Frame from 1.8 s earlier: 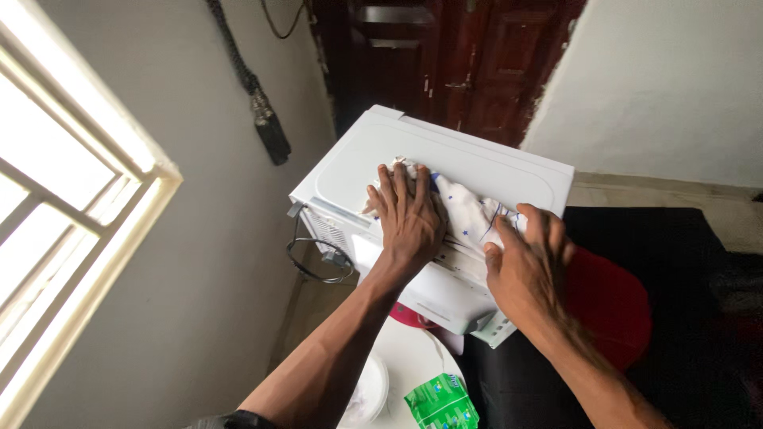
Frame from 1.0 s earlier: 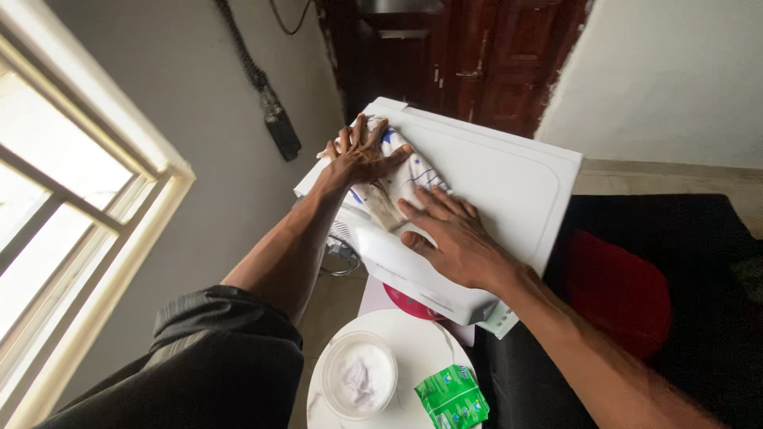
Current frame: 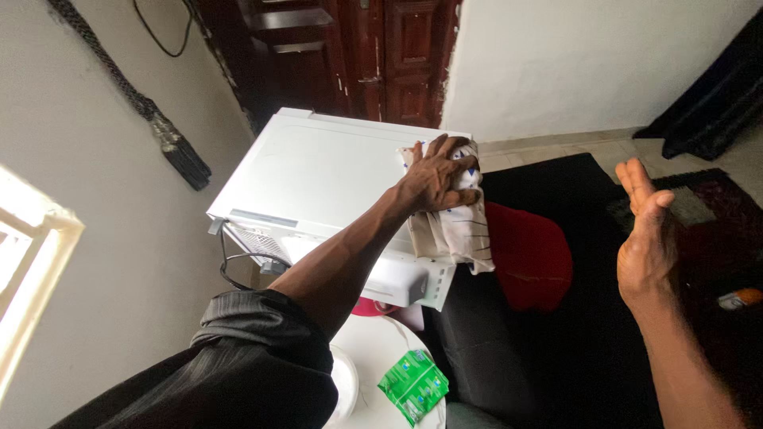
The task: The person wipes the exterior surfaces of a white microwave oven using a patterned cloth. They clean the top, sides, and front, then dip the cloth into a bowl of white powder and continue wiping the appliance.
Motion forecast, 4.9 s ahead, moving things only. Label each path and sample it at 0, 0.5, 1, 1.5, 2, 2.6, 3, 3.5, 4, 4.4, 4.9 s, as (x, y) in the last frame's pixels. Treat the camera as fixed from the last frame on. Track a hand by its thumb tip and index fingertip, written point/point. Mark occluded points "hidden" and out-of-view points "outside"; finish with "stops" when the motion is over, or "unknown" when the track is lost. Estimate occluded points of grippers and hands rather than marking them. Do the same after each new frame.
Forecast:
white microwave oven: (343, 194) (343, 194) (343, 194) (343, 194) (343, 194) (343, 194) (343, 194) (343, 194) (343, 194) (343, 194) (367, 206)
white cloth with blue pattern: (451, 209) (458, 276) (426, 347) (374, 379) outside outside outside outside stops
left hand: (480, 201)/(476, 170) (493, 276)/(495, 246) (421, 333)/(414, 298) (346, 365)/(357, 353) (333, 414)/(366, 415) (309, 426)/outside outside outside/(266, 427) (258, 325)/(274, 324) (295, 295)/(304, 297) (299, 289)/(323, 282)
right hand: (665, 205)/(642, 159) (649, 278)/(611, 206) (506, 384)/(505, 314) (380, 398)/(394, 364) (382, 425)/(399, 403) (378, 428)/(374, 414) outside/(395, 422) (378, 383)/(382, 370) (347, 326)/(351, 305) (443, 190)/(447, 187) (471, 158)/(474, 145)

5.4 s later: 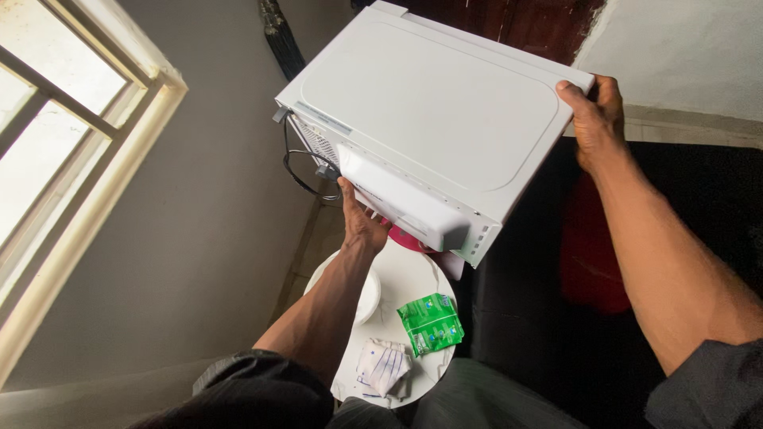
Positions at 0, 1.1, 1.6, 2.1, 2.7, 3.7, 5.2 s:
white microwave oven: (432, 123) (418, 129) (406, 117) (408, 104) (412, 105) (416, 116) (357, 121)
left hand: (340, 182)/(355, 189) (337, 151)/(360, 157) (331, 137)/(346, 150) (332, 102)/(355, 117) (336, 82)/(365, 92) (331, 159)/(349, 172) (275, 124)/(303, 144)
right hand: (556, 89)/(582, 73) (545, 103)/(563, 95) (539, 122)/(562, 112) (533, 149)/(563, 137) (511, 171)/(538, 171) (513, 178)/(525, 171) (386, 194)/(418, 157)

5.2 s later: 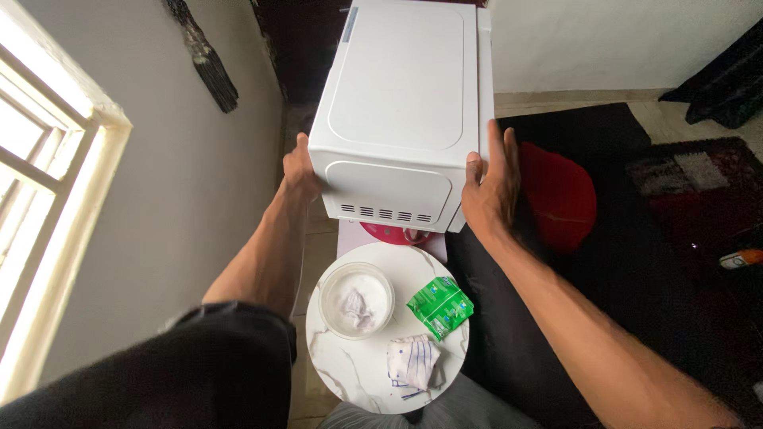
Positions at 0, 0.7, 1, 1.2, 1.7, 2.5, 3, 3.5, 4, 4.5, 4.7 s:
white microwave oven: (405, 107) (403, 112) (401, 115) (397, 118) (354, 218) stops
small crumpled white rag: (355, 307) (355, 307) (355, 307) (355, 307) (355, 307) (355, 307) (355, 296) (360, 284) (353, 306) (368, 280) (357, 278)
left hand: (307, 126)/(326, 147) (320, 151)/(315, 117) (316, 151)/(315, 119) (305, 154)/(297, 116) (279, 211)/(279, 185) (298, 313)/(297, 303) (301, 303)/(311, 295) (298, 300)/(310, 289) stops
right hand: (469, 157)/(494, 119) (435, 178)/(442, 143) (442, 180)/(439, 145) (443, 184)/(441, 145) (387, 211)/(373, 184) (366, 281)/(376, 288) (356, 277)/(356, 290) (360, 271)/(355, 272) (344, 294)/(342, 294) (368, 280)/(373, 268) (357, 264)/(353, 266)

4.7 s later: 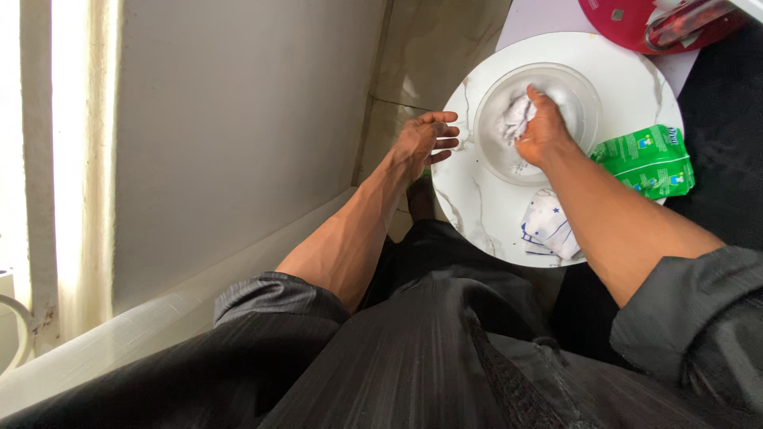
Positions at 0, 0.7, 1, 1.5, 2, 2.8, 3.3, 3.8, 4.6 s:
small crumpled white rag: (516, 119) (520, 130) (514, 135) (517, 137) (518, 131) (530, 118) outside outside outside
left hand: (444, 128)/(454, 120) (445, 128)/(454, 120) (451, 130)/(458, 122) (452, 130)/(460, 122) (457, 133)/(462, 124) (537, 117)/(531, 76) outside outside outside
right hand: (528, 98)/(517, 99) (517, 115)/(512, 102) (507, 118)/(500, 110) (511, 110)/(515, 126) (508, 116)/(513, 131) (548, 113)/(526, 97) (749, 74)/(743, 50) outside outside

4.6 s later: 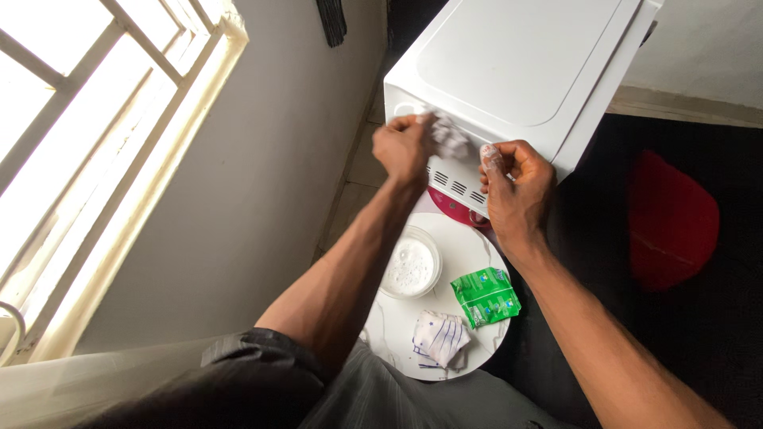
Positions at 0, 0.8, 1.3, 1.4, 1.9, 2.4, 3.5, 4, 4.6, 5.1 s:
small crumpled white rag: (446, 133) (451, 141) (430, 126) (456, 139) (433, 146) (456, 138) (480, 146) (537, 177) (429, 115) (407, 129)
left hand: (428, 112)/(425, 117) (439, 116)/(434, 124) (414, 103)/(415, 112) (439, 113)/(438, 124) (414, 126)/(409, 135) (446, 130)/(435, 120) (474, 141)/(459, 133) (534, 175)/(519, 165) (427, 116)/(412, 114) (409, 129)/(397, 122)
right hand: (483, 150)/(483, 158) (484, 115)/(478, 99) (488, 102)/(484, 95) (487, 103)/(483, 96) (493, 100)/(489, 98) (543, 48)/(510, 80) (611, 24)/(542, 56) (615, 31)/(543, 55) (621, 39)/(550, 66) (614, 50)/(555, 69)

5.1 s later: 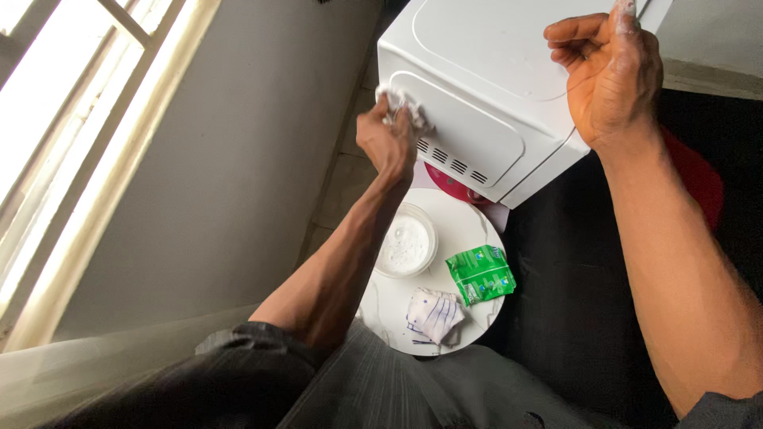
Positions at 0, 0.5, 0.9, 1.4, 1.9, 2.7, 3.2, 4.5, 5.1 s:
small crumpled white rag: (404, 110) (449, 163) (411, 153) (409, 156) (493, 196) (484, 183) (412, 139) (451, 133) (476, 123)
left hand: (406, 110)/(393, 102) (443, 157)/(438, 163) (407, 142)/(409, 140) (408, 151)/(405, 140) (490, 192)/(471, 187) (488, 184)/(463, 179) (420, 140)/(397, 134) (456, 134)/(427, 118) (474, 135)/(461, 108)
right hand: (635, 18)/(567, 41) (624, 23)/(559, 48) (614, 18)/(557, 50) (613, 18)/(559, 48) (620, 13)/(557, 45) (615, 11)/(556, 48) (611, 6)/(555, 45) (542, 101)/(526, 90) (554, 110)/(534, 101)

